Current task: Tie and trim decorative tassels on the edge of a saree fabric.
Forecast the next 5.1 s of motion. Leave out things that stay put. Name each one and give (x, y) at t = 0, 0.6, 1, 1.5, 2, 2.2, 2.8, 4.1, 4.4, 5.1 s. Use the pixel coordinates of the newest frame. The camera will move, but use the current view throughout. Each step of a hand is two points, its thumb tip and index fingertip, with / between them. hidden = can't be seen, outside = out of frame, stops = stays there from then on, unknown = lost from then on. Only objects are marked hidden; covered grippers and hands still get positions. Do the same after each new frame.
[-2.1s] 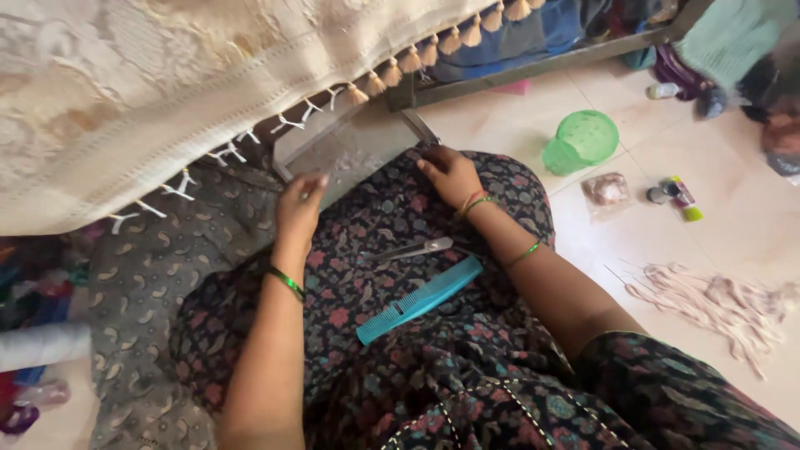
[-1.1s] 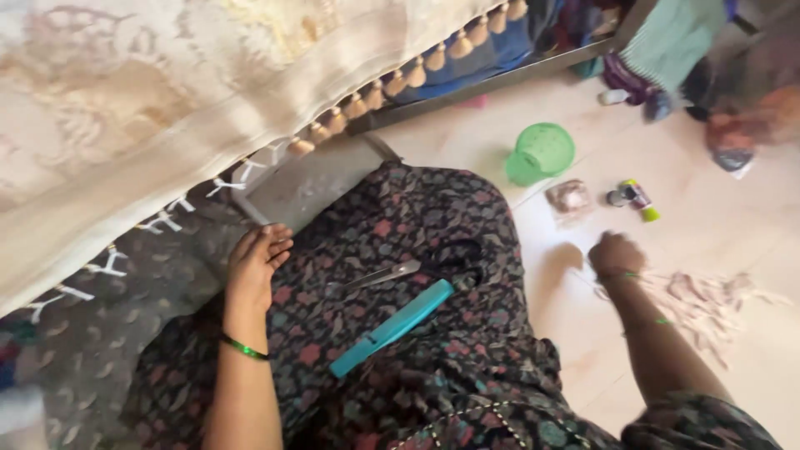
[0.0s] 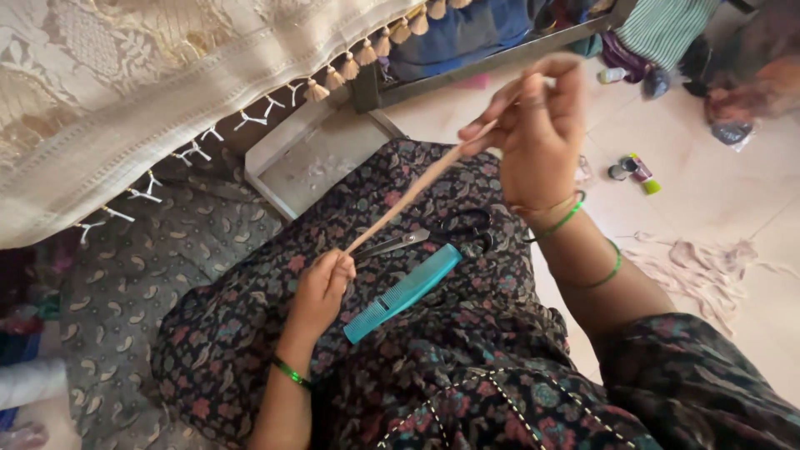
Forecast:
turquoise comb: (402, 294) (402, 294) (402, 294) (402, 294) (410, 302) (530, 204) (493, 213) (514, 146) (534, 192) (521, 199)
black-handled scissors: (416, 236) (416, 236) (416, 236) (419, 255) (430, 280) (436, 295) stops
pale pink thread bundle: (419, 185) (448, 184) (378, 242) (314, 251) (284, 223) (299, 213) (446, 194) (444, 209) stops
left hand: (347, 258)/(349, 274) (349, 233)/(349, 229) (378, 235)/(375, 225) (244, 227)/(240, 214) (251, 212)/(250, 201) (288, 198)/(292, 193) (420, 188)/(429, 188) (384, 238)/(391, 242) (393, 243)/(399, 247) (398, 244)/(405, 249)
right hand: (532, 80)/(527, 76) (478, 135)/(472, 116) (381, 220)/(380, 208) (440, 279)/(417, 245) (454, 295)/(450, 280) (537, 186)/(537, 166) (484, 226)/(472, 215) (522, 172)/(521, 155) (504, 185)/(498, 163) (499, 197)/(481, 173)

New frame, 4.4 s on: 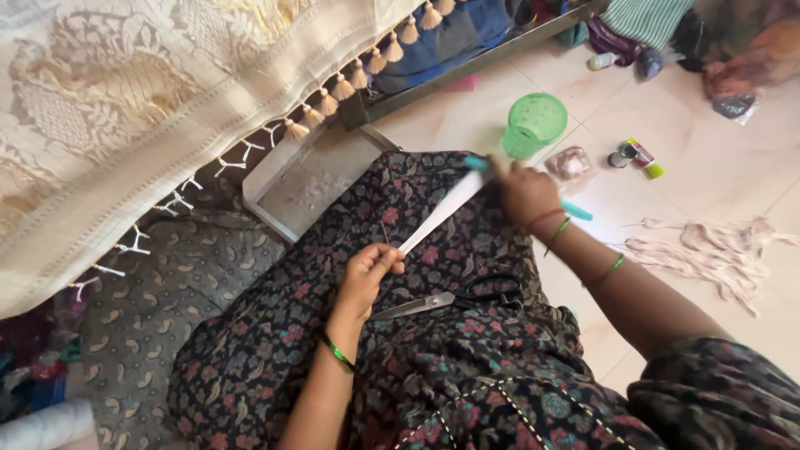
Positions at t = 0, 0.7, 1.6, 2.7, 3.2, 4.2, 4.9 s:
turquoise comb: (528, 188) (514, 197) (504, 161) (466, 222) stops
pale pink thread bundle: (444, 210) (443, 215) (372, 233) (349, 226) (429, 153) (423, 180) (426, 198)
left hand: (393, 254)/(400, 257) (398, 255)/(405, 259) (276, 259)/(285, 257) (361, 244)/(362, 239) (322, 250)/(323, 258) (325, 260)/(323, 267) (372, 269)/(367, 271)
right hand: (497, 184)/(490, 162) (493, 197)/(472, 175) (512, 180)/(512, 153) (346, 207)/(343, 202) (550, 4)/outside (548, 21)/(546, 23) (521, 46)/(519, 40)

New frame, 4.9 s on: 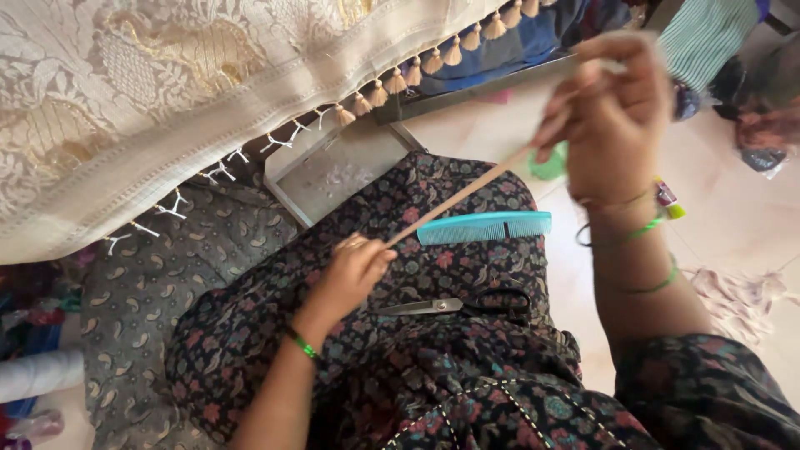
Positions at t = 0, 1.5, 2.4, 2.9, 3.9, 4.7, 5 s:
pale pink thread bundle: (460, 195) (376, 202) (366, 198) (373, 185) (366, 184) (351, 197) (353, 199)
left hand: (391, 256)/(384, 258) (341, 156)/(347, 143) (346, 172)/(345, 170) (352, 183)/(350, 176) (348, 180)/(354, 179) (328, 143)/(355, 151) (333, 154)/(359, 162)
right hand: (589, 63)/(587, 56) (389, 184)/(382, 170) (377, 161)/(355, 153) (383, 160)/(359, 154) (379, 157)/(358, 151) (355, 163)/(351, 153) (362, 143)/(361, 136)

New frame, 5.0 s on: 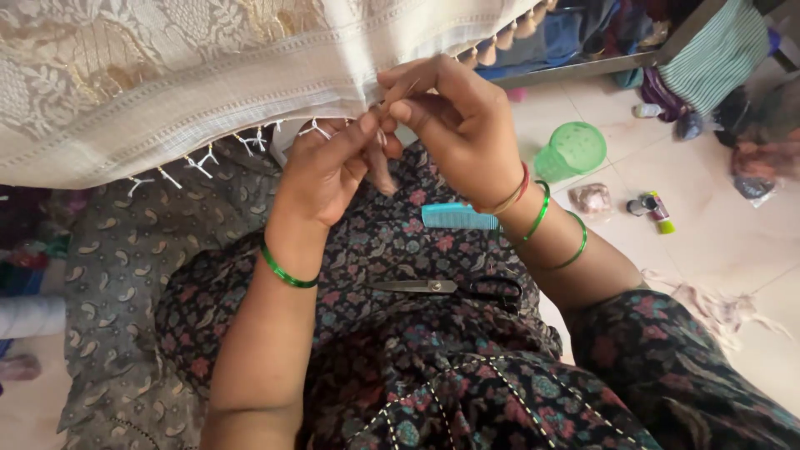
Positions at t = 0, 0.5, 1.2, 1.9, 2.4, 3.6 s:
pale pink thread bundle: (379, 165) (376, 161) (381, 162) (377, 200) (381, 132) (414, 148)
left hand: (363, 116)/(387, 128) (370, 108)/(386, 101) (376, 140)/(391, 137) (389, 144)/(396, 135) (376, 153)/(382, 138) (409, 161)/(402, 161)
right hand: (399, 106)/(399, 98) (393, 94)/(409, 86) (402, 94)/(422, 82) (410, 107)/(431, 94) (415, 109)/(436, 100) (453, 123)/(463, 120)

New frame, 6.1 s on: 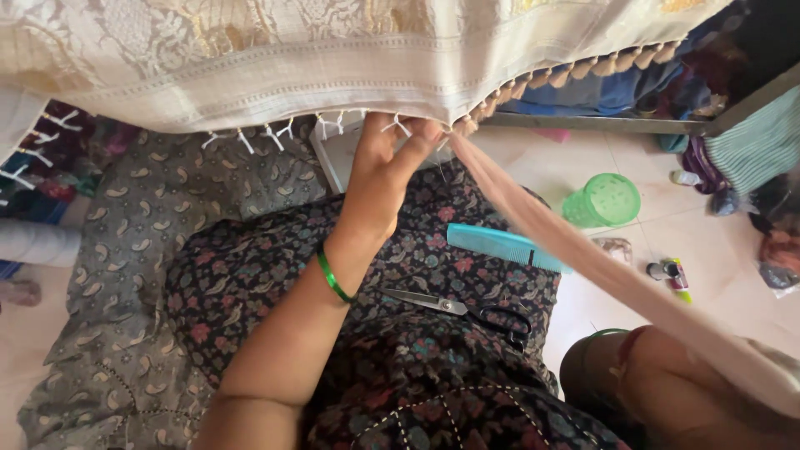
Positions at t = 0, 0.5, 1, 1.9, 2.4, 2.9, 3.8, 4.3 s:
pale pink thread bundle: (588, 260) (583, 219) (546, 198) (411, 225) (413, 148) (423, 148) (433, 164) (420, 159)
left hand: (429, 132)/(424, 105) (415, 118)/(421, 86) (432, 127)/(449, 137) (429, 156)/(441, 163) (416, 141)/(426, 143) (427, 127)/(438, 127) (431, 123)/(443, 124) (427, 113)/(438, 106)

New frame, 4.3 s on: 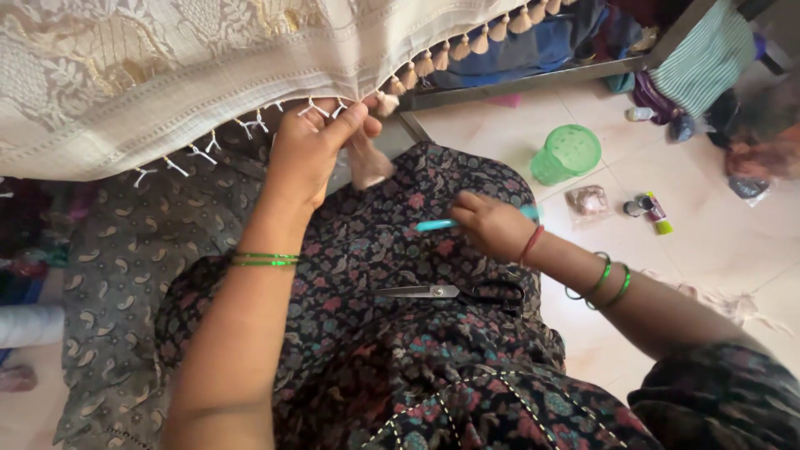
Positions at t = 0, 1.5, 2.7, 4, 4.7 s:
turquoise comb: (478, 219) (442, 112) (411, 240) stops
pale pink thread bundle: (365, 155) (366, 189) (377, 189) (365, 178) (370, 175)
left hand: (359, 109)/(369, 100) (341, 119)/(352, 128) (362, 148)/(373, 145) (338, 133)/(345, 122) (349, 139)/(356, 136)
right hand: (459, 229)/(450, 217) (402, 146)/(365, 138) (380, 143)/(380, 134) (362, 123)/(357, 139) (361, 112)/(359, 135)

